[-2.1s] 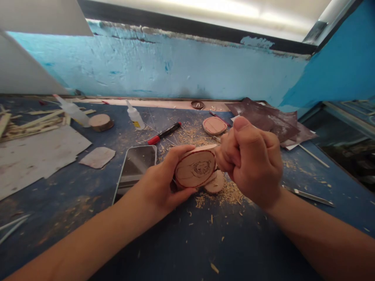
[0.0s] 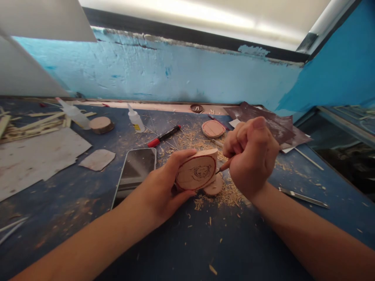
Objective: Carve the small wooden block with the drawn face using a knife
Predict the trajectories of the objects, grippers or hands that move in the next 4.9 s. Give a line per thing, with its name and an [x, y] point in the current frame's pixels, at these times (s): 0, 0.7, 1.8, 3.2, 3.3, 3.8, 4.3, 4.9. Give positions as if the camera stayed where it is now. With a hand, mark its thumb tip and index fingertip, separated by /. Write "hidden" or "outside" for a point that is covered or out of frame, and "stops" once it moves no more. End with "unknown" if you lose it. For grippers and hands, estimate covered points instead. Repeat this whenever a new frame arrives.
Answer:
wooden-handled carving knife: [226, 165] [224, 167] hidden hidden [225, 166] hidden hidden [215, 173]
right hand: [254, 120]/[241, 154] [250, 114]/[252, 156] [236, 126]/[247, 166] [243, 119]/[250, 159] [246, 116]/[254, 158] [236, 125]/[242, 165] [236, 133]/[238, 172] [265, 119]/[251, 175]

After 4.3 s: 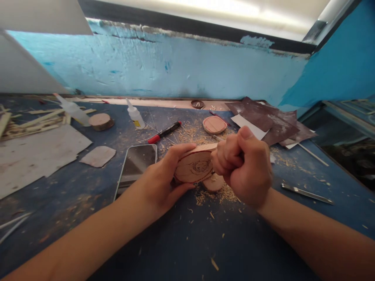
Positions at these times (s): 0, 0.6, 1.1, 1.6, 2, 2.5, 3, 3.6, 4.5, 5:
small wooden block with drawn face: [195, 165] [195, 164] [195, 166] [193, 165] [194, 168] [196, 173] [195, 175] [195, 177] [194, 178] [200, 175]
wooden-handled carving knife: hidden [217, 167] [220, 163] [222, 160] [223, 158] [218, 163] [216, 164] [216, 165] [214, 163] [252, 144]
left hand: [191, 182]/[193, 148] [191, 182]/[191, 147] [192, 182]/[194, 148] [190, 185]/[191, 147] [196, 190]/[192, 148] [161, 154]/[147, 144] [161, 157]/[146, 148] [145, 175]/[144, 143] [197, 178]/[181, 156] [217, 190]/[199, 155]
right hand: [240, 125]/[241, 167] [273, 108]/[255, 170] [234, 128]/[231, 167] [210, 148]/[216, 143] [202, 162]/[201, 147] [203, 163]/[204, 158] [201, 164]/[203, 162] [201, 165]/[208, 166] [202, 162]/[202, 163] [242, 123]/[241, 136]

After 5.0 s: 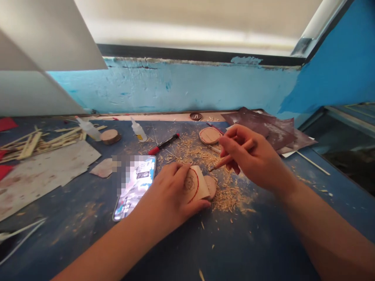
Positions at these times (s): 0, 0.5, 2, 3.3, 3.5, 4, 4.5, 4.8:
wooden-handled carving knife: [231, 157] [214, 177] [212, 172] [210, 187] [209, 186] [204, 182] [207, 173] [216, 180]
left hand: [207, 200]/[192, 166] [204, 193]/[191, 172] [206, 196]/[192, 183] [206, 193]/[189, 185] [206, 193]/[189, 185] [204, 192]/[189, 186] [202, 191]/[192, 188] [208, 197]/[189, 186]
right hand: [219, 139]/[223, 149] [222, 181]/[207, 178] [207, 170]/[200, 174] [220, 194]/[207, 193] [218, 193]/[205, 193] [215, 189]/[202, 188] [203, 174]/[198, 178] [213, 179]/[210, 186]

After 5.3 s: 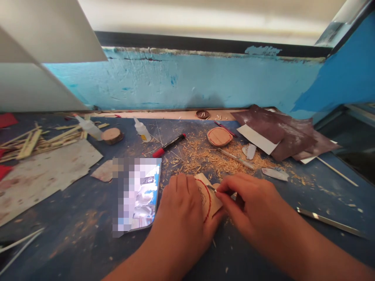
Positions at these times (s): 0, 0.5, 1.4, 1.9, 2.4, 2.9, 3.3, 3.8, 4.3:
small wooden block with drawn face: [203, 200] [210, 206] [211, 206] [203, 189] [204, 186] [205, 186] [205, 186] [204, 185] [200, 179]
wooden-handled carving knife: [227, 194] [235, 182] [234, 172] [243, 160] [237, 169] [234, 161] [231, 158] [226, 160] [227, 189]
left hand: [219, 204]/[198, 195] [224, 216]/[205, 200] [228, 222]/[206, 189] [218, 212]/[199, 171] [214, 212]/[202, 166] [214, 211]/[204, 167] [215, 214]/[204, 168] [215, 212]/[203, 167] [206, 202]/[203, 161]
right hand: [226, 194]/[221, 204] [223, 181]/[219, 186] [222, 173]/[219, 173] [244, 151]/[256, 135] [233, 168]/[237, 140] [225, 161]/[229, 131] [225, 155]/[225, 137] [223, 154]/[219, 141] [237, 117]/[244, 162]

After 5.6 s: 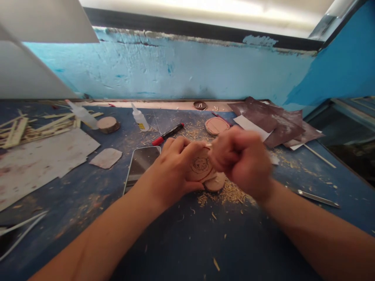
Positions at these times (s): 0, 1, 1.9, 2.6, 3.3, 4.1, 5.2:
right hand: [227, 134]/[246, 165] [229, 128]/[246, 159] [227, 135]/[246, 165] [229, 134]/[248, 166] [229, 133]/[247, 164] [227, 139]/[242, 174] [235, 134]/[250, 165]

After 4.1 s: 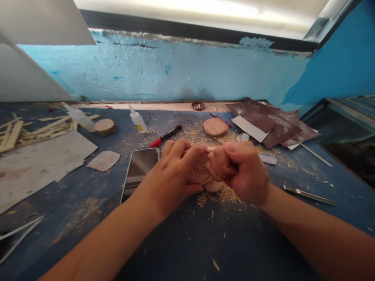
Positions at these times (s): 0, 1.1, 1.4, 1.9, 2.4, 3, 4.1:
right hand: [226, 140]/[241, 174] [234, 134]/[250, 165] [228, 136]/[243, 167] [227, 135]/[244, 167] [222, 138]/[237, 171] [218, 143]/[234, 174] [231, 122]/[245, 162]

